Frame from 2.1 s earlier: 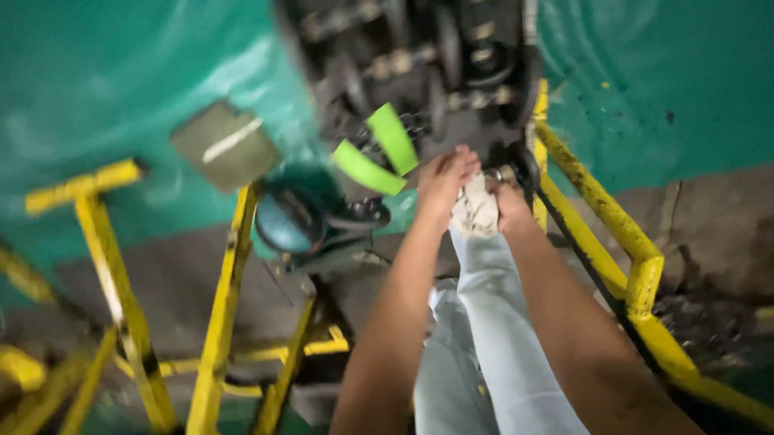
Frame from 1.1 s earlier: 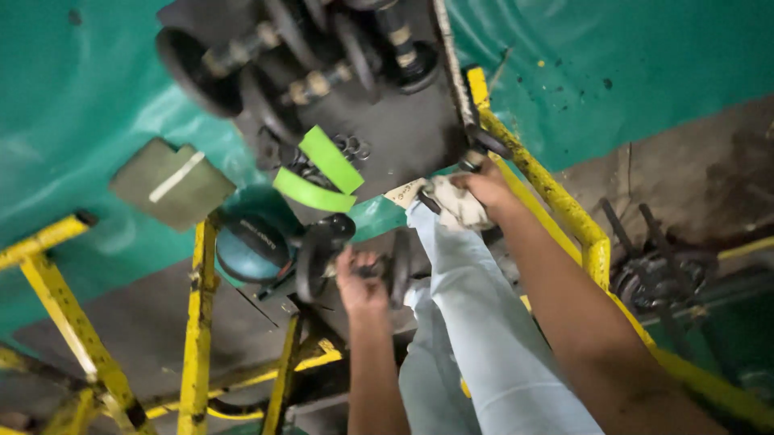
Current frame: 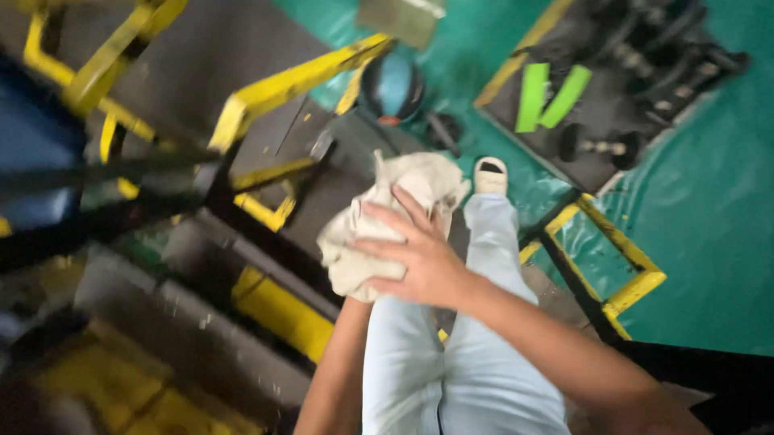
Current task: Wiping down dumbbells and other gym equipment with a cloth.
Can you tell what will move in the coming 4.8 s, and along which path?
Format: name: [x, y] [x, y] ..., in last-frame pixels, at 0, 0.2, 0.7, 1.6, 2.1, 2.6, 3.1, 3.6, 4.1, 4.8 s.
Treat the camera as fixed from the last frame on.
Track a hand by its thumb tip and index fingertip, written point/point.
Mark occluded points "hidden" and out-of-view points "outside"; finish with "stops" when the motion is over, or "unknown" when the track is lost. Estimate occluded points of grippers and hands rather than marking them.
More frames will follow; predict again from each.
off-white cloth: [387, 217] [367, 204] [234, 306] [247, 332] [258, 286] [289, 305] [254, 353] [203, 343] [275, 334] [211, 384]
black plate dumbbell: [371, 239] [340, 254] [310, 331] [242, 358] [219, 405] [249, 404] [269, 373] [282, 351] [268, 368] [211, 424]
left hand: [402, 247]/[381, 221] [363, 252]/[345, 238] [314, 284]/[285, 264] [223, 339]/[228, 329] [203, 410]/[219, 404] [230, 404]/[245, 401] [259, 378]/[261, 367] [269, 354]/[265, 347] [253, 371]/[252, 368] [220, 415]/[218, 415]
right hand: [377, 283]/[363, 243] [369, 217]/[373, 190] [255, 324]/[238, 295] [275, 331]/[243, 309] [264, 280]/[261, 291] [288, 292]/[292, 296] [289, 383]/[254, 360] [228, 359]/[198, 341] [271, 345]/[260, 309] [220, 412]/[197, 401]

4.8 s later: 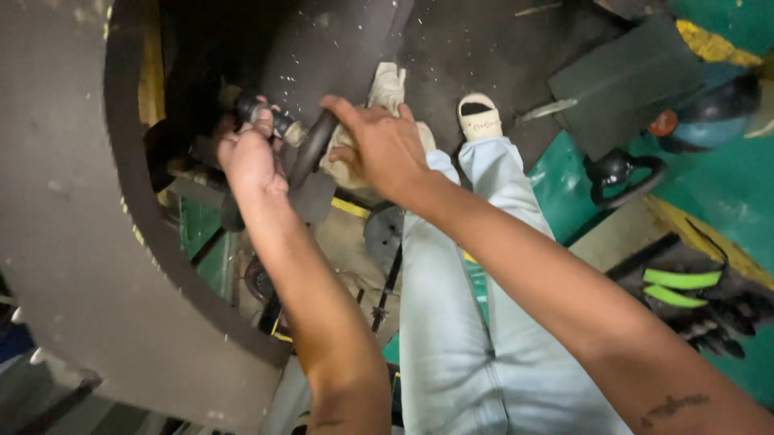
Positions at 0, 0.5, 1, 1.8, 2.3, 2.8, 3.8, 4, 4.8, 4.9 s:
off-white cloth: [381, 121] [351, 106] [349, 101] [352, 109] [346, 125] [350, 132] [378, 168] [371, 163] [338, 165] [338, 164]
black plate dumbbell: [272, 123] [237, 112] [232, 111] [238, 110] [236, 121] [231, 113] [247, 96] [245, 96] [234, 91] [235, 88]
left hand: [265, 109]/[255, 98] [225, 91]/[212, 77] [236, 130]/[219, 115] [272, 176]/[249, 162] [275, 179]/[251, 179] [269, 173]/[250, 172] [280, 148]/[266, 136] [278, 148]/[261, 131] [272, 149]/[245, 119] [274, 148]/[240, 113]
right hand: [335, 158]/[330, 100] [281, 135]/[271, 75] [291, 142]/[266, 79] [298, 154]/[252, 116] [298, 169]/[248, 147] [317, 175]/[291, 115] [366, 178]/[365, 107] [365, 172]/[367, 102] [324, 188]/[292, 91] [325, 188]/[292, 93]

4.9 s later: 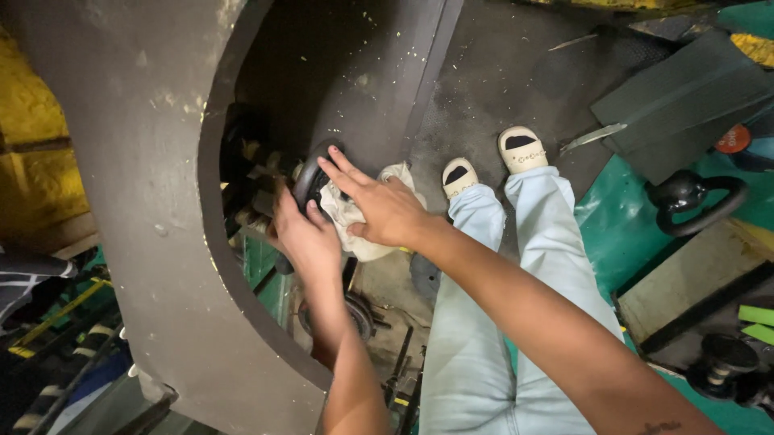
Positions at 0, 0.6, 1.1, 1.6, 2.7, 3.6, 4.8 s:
off-white cloth: [366, 215] [366, 213] [400, 179] [420, 180] [459, 193] [618, 231] outside
black plate dumbbell: [276, 161] [273, 160] [273, 162] [272, 160] [207, 72] stops
left hand: [311, 204]/[282, 177] [328, 211]/[306, 169] [325, 205]/[294, 171] [325, 200]/[292, 167] [396, 189]/[370, 150] [610, 229]/[642, 183] outside
right hand: [356, 237]/[323, 158] [356, 233]/[323, 158] [394, 184]/[408, 136] [414, 176]/[434, 139] [458, 185]/[476, 154] [631, 235]/[628, 217] outside

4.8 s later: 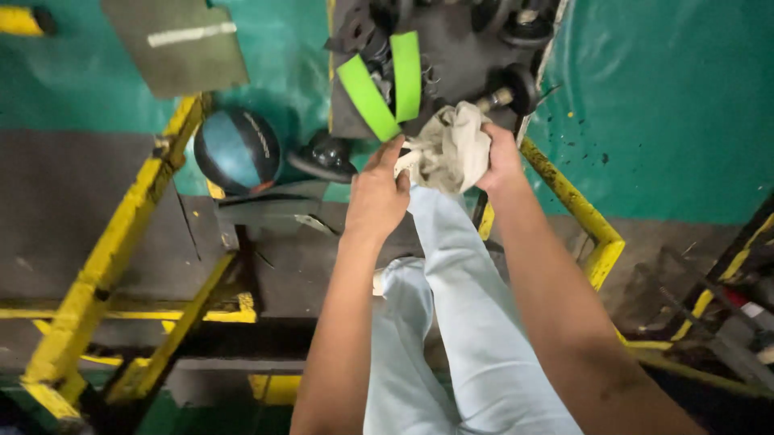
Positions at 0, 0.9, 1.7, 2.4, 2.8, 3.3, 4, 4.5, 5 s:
off-white cloth: [447, 149] [435, 159] [472, 186] [277, 220] [297, 265] [280, 298] [299, 315] [321, 288] [328, 254]
black plate dumbbell: hidden [409, 43] [395, 115] [333, 257] hidden hidden [315, 309] [312, 317] [313, 331]
left hand: [405, 176]/[398, 138] [408, 65]/[417, 67] [393, 90]/[394, 92] [332, 234]/[319, 220] [349, 278]/[333, 264] [358, 281]/[326, 262] [303, 296]/[307, 283] [297, 308]/[301, 306] [290, 326]/[297, 333]
right hand: [480, 125]/[461, 116] [450, 130]/[470, 134] [471, 165]/[475, 122] [295, 241]/[289, 209] [315, 336]/[283, 297] [296, 352]/[266, 309] [328, 344]/[302, 309] [327, 297]/[319, 269] [337, 272]/[339, 249]

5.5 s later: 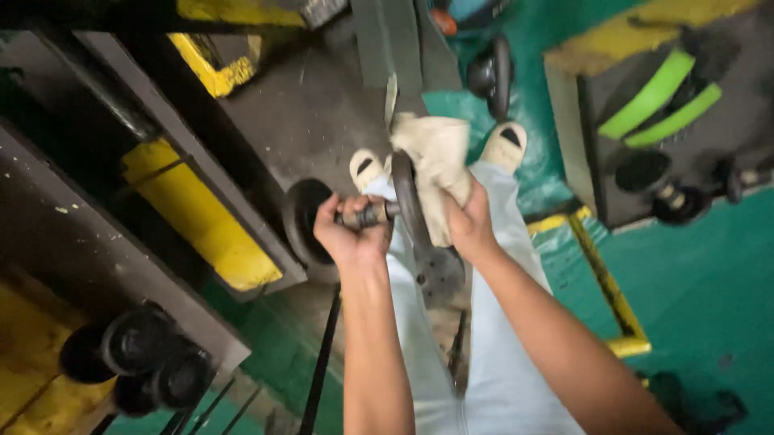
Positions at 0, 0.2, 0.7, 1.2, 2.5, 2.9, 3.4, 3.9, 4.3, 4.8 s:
off-white cloth: [435, 167] [457, 151] [410, 190] [337, 250] [99, 343] [100, 343] [92, 343] [131, 317] [110, 328] [99, 333]
black plate dumbbell: [359, 216] [355, 213] [324, 231] [306, 237] [131, 297] [124, 301] [123, 308] [103, 317] [106, 315] [93, 316]
left hand: [333, 197]/[338, 212] [323, 198]/[327, 212] [279, 226]/[288, 239] [261, 250]/[261, 248] [67, 314]/[63, 317] [78, 310]/[76, 311] [71, 330]/[73, 328] [72, 350]/[51, 351] [74, 348]/[58, 349] [61, 351]/[40, 351]
right hand: [445, 188]/[450, 158] [455, 167]/[455, 145] [414, 206]/[412, 176] [325, 277]/[317, 211] [76, 358]/[96, 333] [80, 362]/[96, 329] [83, 367]/[84, 319] [128, 332]/[110, 293] [118, 341]/[86, 308] [111, 347]/[74, 317]

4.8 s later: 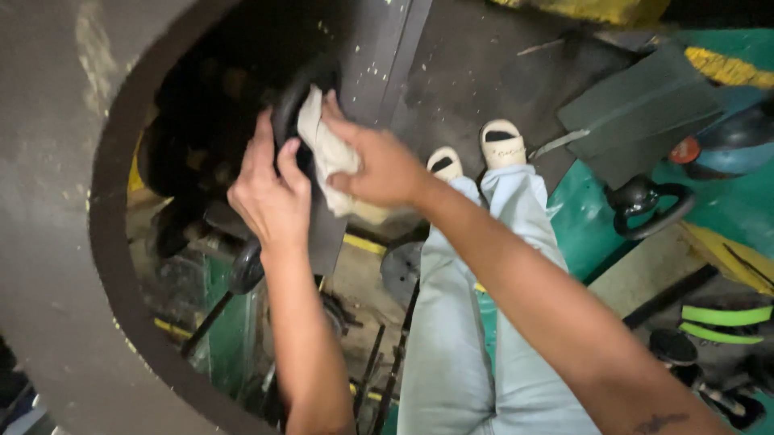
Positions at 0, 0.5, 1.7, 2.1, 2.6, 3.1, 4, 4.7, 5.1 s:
off-white cloth: [333, 157] [329, 166] [377, 165] [380, 180] [374, 167] [538, 154] [761, 312] outside outside
black plate dumbbell: [254, 91] [252, 94] [249, 99] [245, 94] [260, 63] [260, 63] [260, 63] hidden hidden
left hand: [288, 137]/[265, 112] [276, 144]/[260, 126] [273, 159]/[252, 138] [275, 170]/[236, 137] [320, 170]/[225, 171] [558, 177]/[514, 134] outside/[773, 290] outside outside
right hand: [332, 186]/[319, 106] [331, 195]/[312, 101] [358, 167]/[373, 115] [390, 152]/[365, 127] [377, 198]/[397, 124] [556, 183]/[556, 150] outside/[768, 302] outside outside

